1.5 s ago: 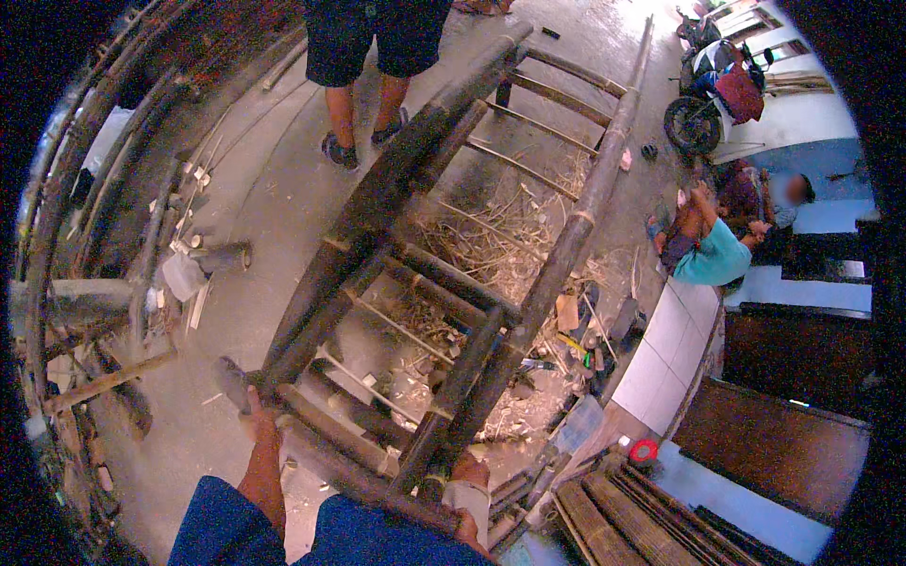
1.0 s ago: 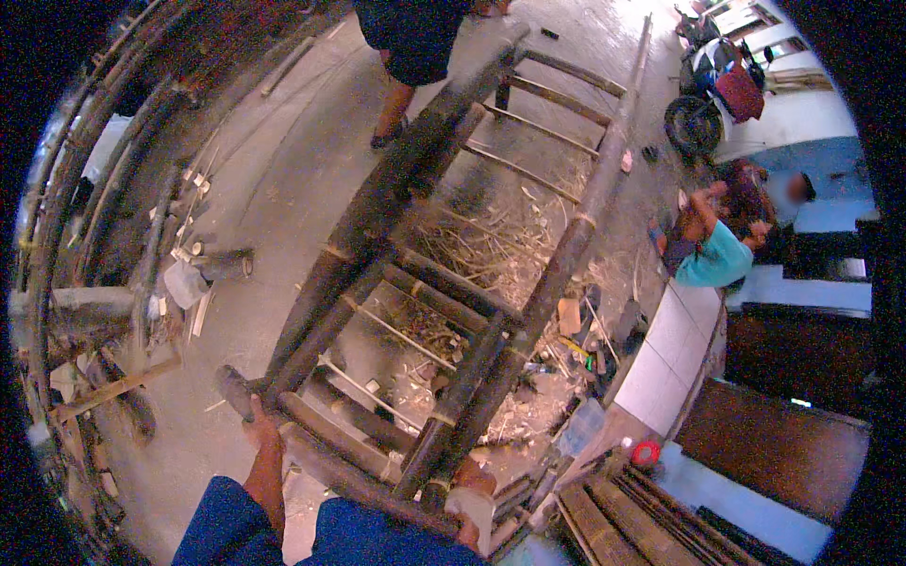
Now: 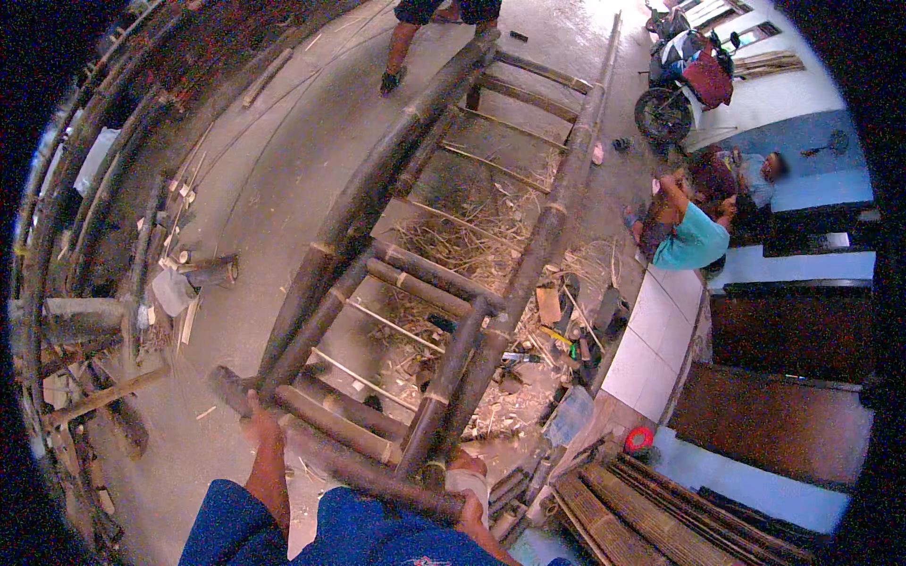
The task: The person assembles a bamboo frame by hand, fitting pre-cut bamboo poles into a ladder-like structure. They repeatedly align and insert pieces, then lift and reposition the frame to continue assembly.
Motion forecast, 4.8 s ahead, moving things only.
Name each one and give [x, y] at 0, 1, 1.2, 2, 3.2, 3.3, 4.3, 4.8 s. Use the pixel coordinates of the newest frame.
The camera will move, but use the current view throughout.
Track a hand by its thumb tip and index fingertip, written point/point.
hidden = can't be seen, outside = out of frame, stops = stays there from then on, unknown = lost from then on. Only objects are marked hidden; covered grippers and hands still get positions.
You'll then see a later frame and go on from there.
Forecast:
ladder-like bamboo frame: [432, 273] [448, 288] [448, 285] [442, 288] [443, 293] [443, 293] [460, 301] [456, 301]
left hand: [252, 389]/[254, 408] [285, 403]/[280, 399] [286, 404]/[279, 399] [290, 415]/[276, 416] [382, 460]/[349, 440] [389, 461]/[352, 441] [414, 456]/[369, 436] [419, 455]/[376, 439]
right hand: [463, 490]/[452, 489] [481, 469]/[466, 470] [477, 470]/[466, 470] [477, 471]/[474, 477] [444, 472]/[442, 471] [443, 472]/[441, 471] [528, 497]/[524, 494] [583, 473]/[578, 477]

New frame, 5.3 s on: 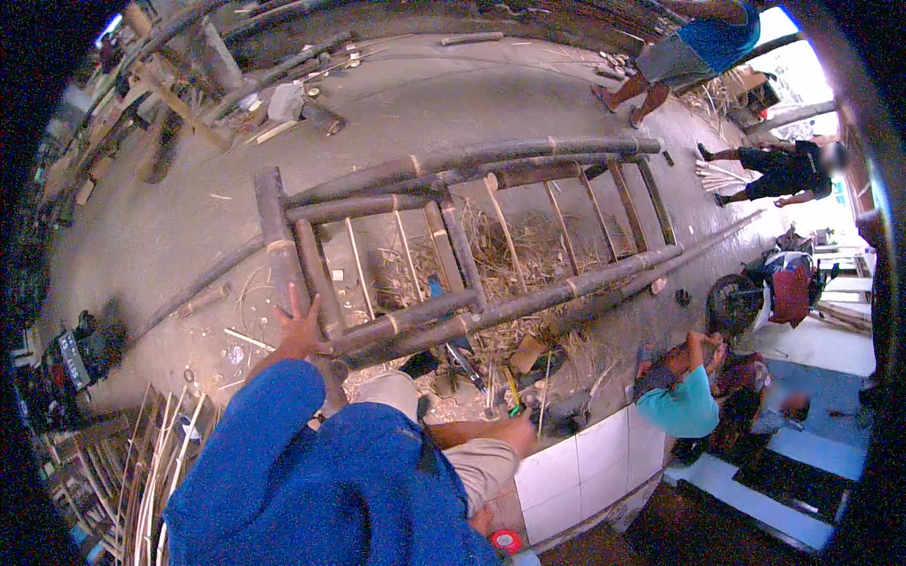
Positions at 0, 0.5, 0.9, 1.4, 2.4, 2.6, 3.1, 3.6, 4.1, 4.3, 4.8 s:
right hand: [491, 490]/[482, 491] [532, 452]/[524, 452] [533, 440]/[526, 438] [535, 420]/[533, 415] [541, 350]/[583, 358] [539, 350]/[580, 360] [532, 350]/[571, 358] [528, 337]/[571, 342] [529, 334]/[572, 337] [531, 337]/[573, 339] [548, 333]/[579, 332]

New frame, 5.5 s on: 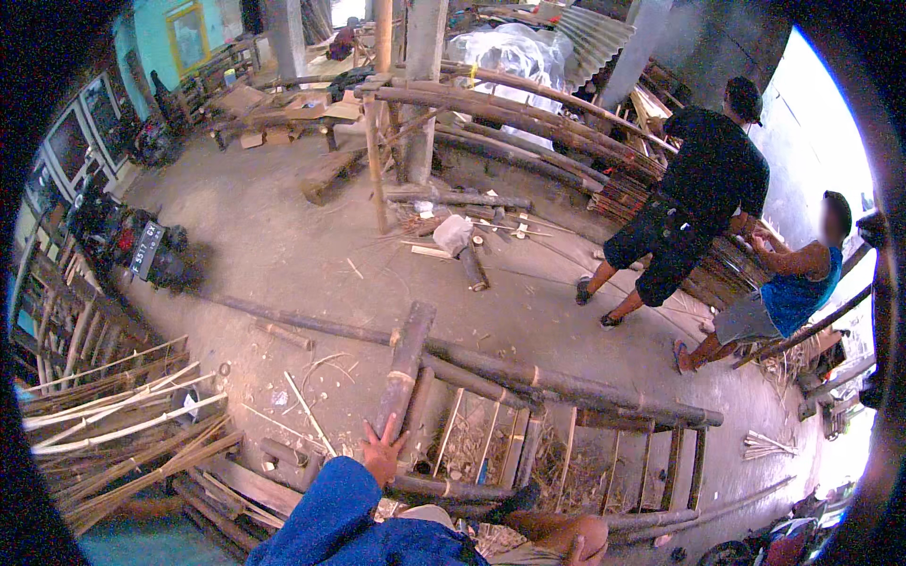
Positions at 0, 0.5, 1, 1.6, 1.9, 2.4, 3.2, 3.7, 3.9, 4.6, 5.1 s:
left hand: [392, 456]/[408, 433] [392, 459]/[407, 433] [393, 458]/[409, 435] [394, 460]/[410, 435] [395, 459]/[409, 434] [396, 460]/[409, 433] [387, 460]/[401, 430] [382, 471]/[398, 431] [388, 479]/[395, 430] [383, 466]/[395, 415] [378, 458]/[395, 413]

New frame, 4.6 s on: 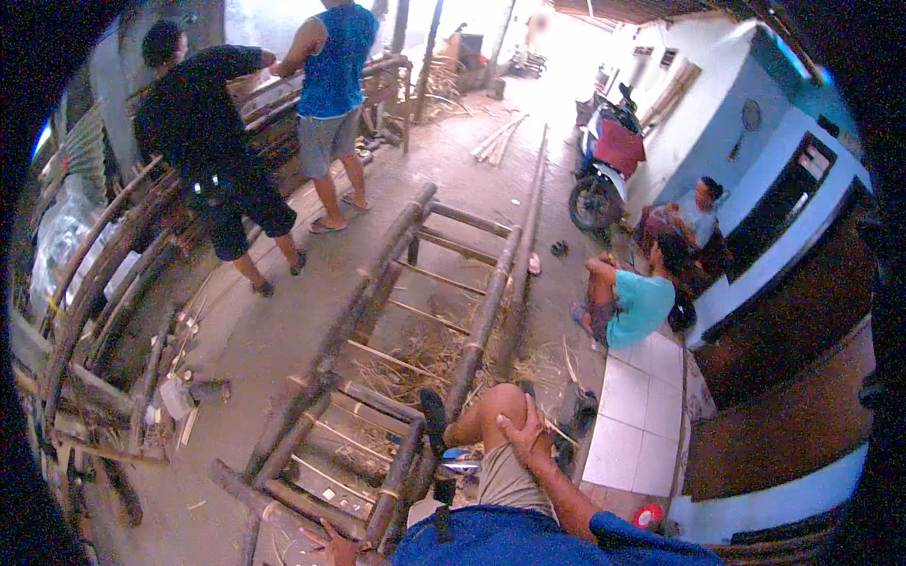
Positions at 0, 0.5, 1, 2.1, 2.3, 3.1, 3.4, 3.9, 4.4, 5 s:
left hand: [367, 540]/[318, 518] [359, 542]/[317, 517] [351, 549]/[313, 525] [364, 532]/[333, 515] [388, 518]/[357, 504] [482, 516]/[456, 516] [477, 518]/[453, 520] [465, 533]/[449, 536] [442, 516]/[432, 521] [543, 459]/[531, 464]
right hand: [499, 420]/[531, 396] [540, 460]/[563, 443] [541, 530]/[552, 523] [527, 499]/[529, 494] [526, 485]/[528, 482] [555, 478]/[557, 476] [543, 463]/[544, 465] [549, 476]/[549, 472] [606, 455]/[598, 463] [625, 481]/[623, 484]

